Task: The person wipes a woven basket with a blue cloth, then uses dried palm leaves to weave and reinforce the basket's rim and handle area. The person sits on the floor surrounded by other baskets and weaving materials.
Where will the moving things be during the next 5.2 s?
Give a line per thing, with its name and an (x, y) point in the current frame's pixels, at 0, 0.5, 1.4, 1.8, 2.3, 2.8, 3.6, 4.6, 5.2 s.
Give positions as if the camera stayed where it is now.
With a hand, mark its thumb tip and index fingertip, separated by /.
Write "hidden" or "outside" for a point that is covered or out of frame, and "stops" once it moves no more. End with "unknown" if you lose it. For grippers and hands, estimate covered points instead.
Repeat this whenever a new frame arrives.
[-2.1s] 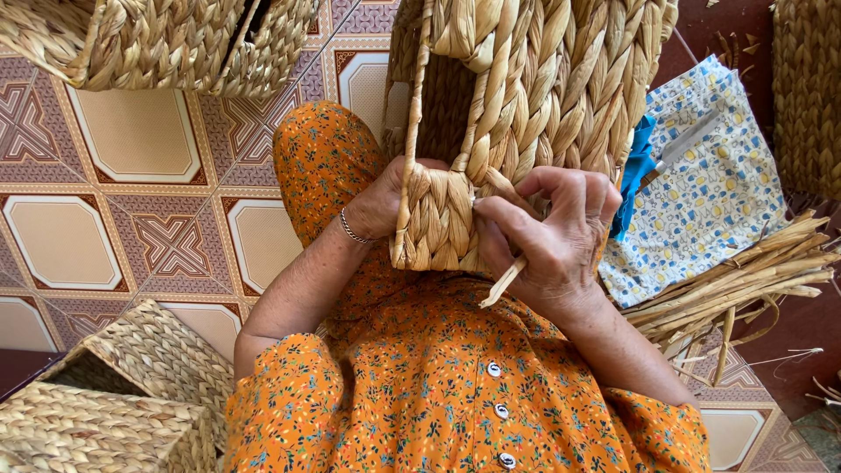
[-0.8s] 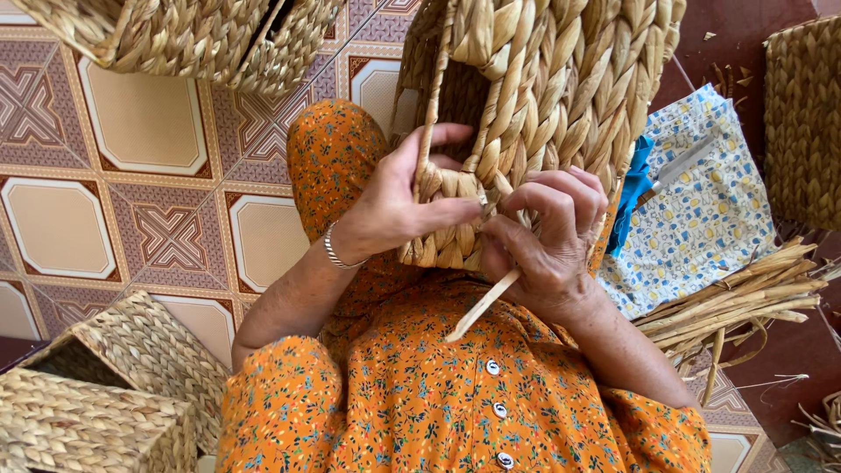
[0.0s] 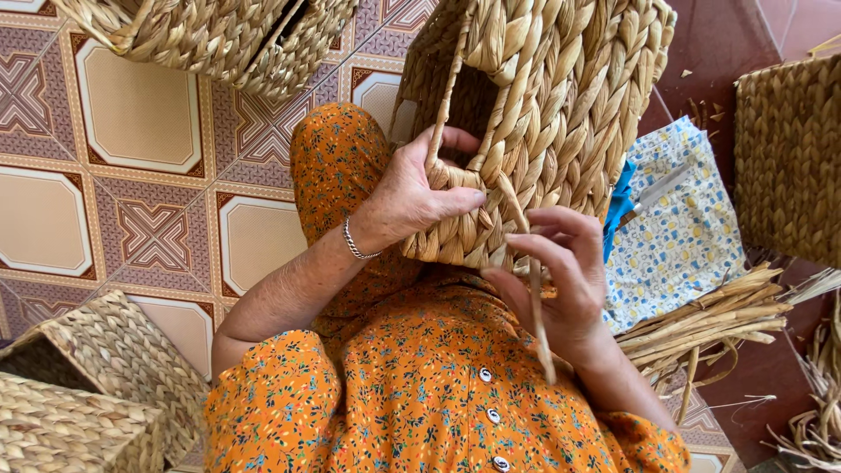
woven basket with handle cutout: (532, 116) (525, 112) (523, 110) (514, 110) (512, 107) (511, 103) (511, 112) (526, 116) (521, 124)
dried palm leaf strand: (534, 269) (502, 217) (506, 191) (500, 196) (493, 194) (482, 195) hidden hidden hidden
left hand: (480, 198)/(477, 152) (466, 231)/(470, 205) (457, 226)/(464, 212) (405, 217)/(451, 209) (450, 214)/(463, 208) (448, 203)/(458, 191) (449, 208)/(462, 198) (431, 208)/(437, 187) (430, 207)/(444, 186)
right hand: (489, 267)/(515, 238) (534, 250)/(535, 231) (485, 248)/(465, 224) (476, 240)/(470, 230) (464, 234)/(462, 233) (465, 235)/(486, 212) (476, 225)/(473, 204) (497, 218)/(491, 193) (477, 245)/(477, 214)

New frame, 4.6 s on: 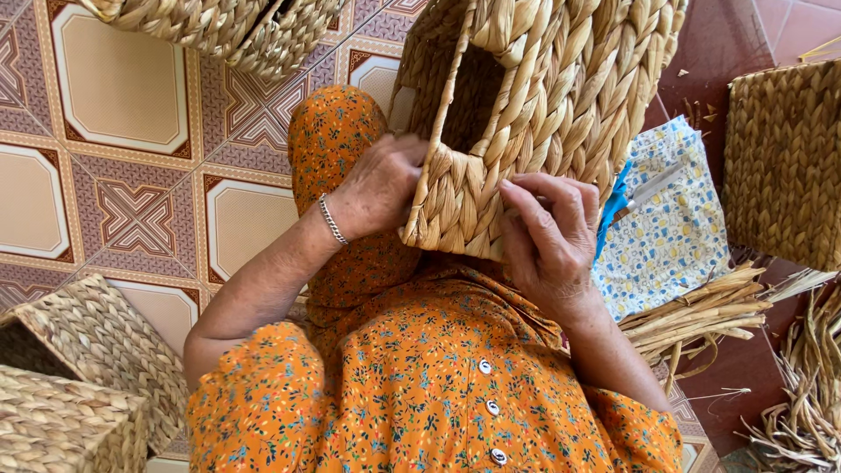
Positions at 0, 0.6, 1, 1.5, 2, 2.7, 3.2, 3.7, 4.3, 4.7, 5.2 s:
woven basket with handle cutout: (536, 108) (530, 116) (552, 92) (581, 50) (577, 34) (574, 38) (577, 41) (569, 35) (568, 30) (570, 29) (580, 72)
dried palm leaf strand: hidden hidden hidden hidden hidden hidden hidden hidden hidden (544, 161) (495, 223)
left hand: (435, 200)/(441, 179) (434, 199)/(449, 178) (453, 158)/(470, 137) (478, 95)/(495, 73) (492, 111)/(503, 94) (513, 121)/(534, 104) (495, 124)/(520, 108) (518, 108)/(540, 88) (510, 93)/(529, 66) (490, 97)/(509, 53) (512, 158)/(511, 120)
right hand: (505, 210)/(503, 184) (484, 237)/(488, 206) (502, 206)/(542, 157) (555, 138)/(591, 95) (557, 138)/(584, 96) (554, 131)/(581, 94) (559, 132)/(579, 93) (548, 150)/(558, 144) (548, 145)/(558, 141) (550, 164)/(572, 168) (484, 269)/(504, 263)

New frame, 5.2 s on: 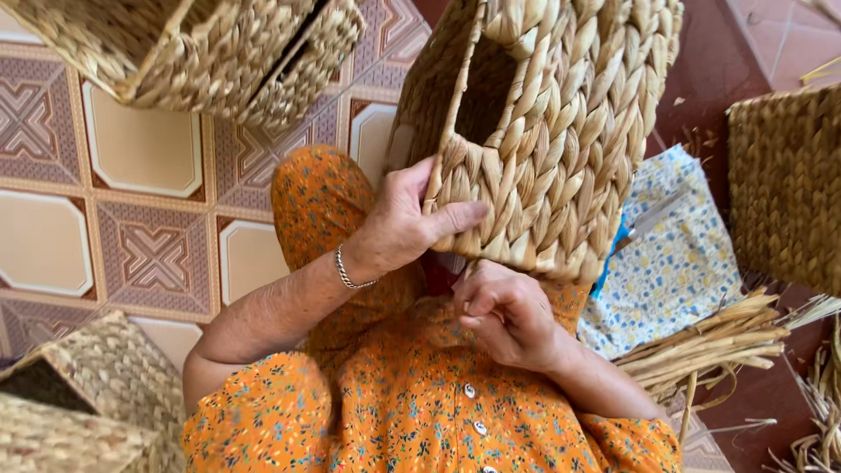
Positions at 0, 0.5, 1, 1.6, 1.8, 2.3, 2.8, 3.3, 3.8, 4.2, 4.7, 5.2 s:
woven basket with handle cutout: (536, 131) (514, 150) (506, 154) (502, 150) (505, 149) (494, 155) (493, 156) (497, 155) (498, 155) (494, 151) stops
dried palm leaf strand: (467, 271) (442, 283) (445, 282) (462, 282) (484, 276) (460, 279) (457, 283) (462, 284) (458, 284) (454, 282) hidden hidden
left hand: (479, 210)/(479, 173) (448, 223)/(448, 191) (460, 237)/(460, 213) (460, 239)/(460, 212) (457, 240)/(463, 218) (455, 245)/(462, 226) (448, 249)/(459, 236) (397, 236)/(435, 234) (445, 236)/(450, 233) (445, 232)/(454, 230) (452, 197)/(453, 196) (443, 196)/(459, 193)
right hand: (458, 314)/(475, 309) (427, 336)/(435, 332) (414, 338)/(416, 336) (497, 296)/(497, 298) (508, 251)/(515, 231) (474, 238)/(470, 231) (473, 256)/(454, 236) (482, 277)/(457, 251) (464, 249)/(465, 243) (460, 249)/(457, 237) (467, 267)/(476, 238) (487, 244)/(482, 233)

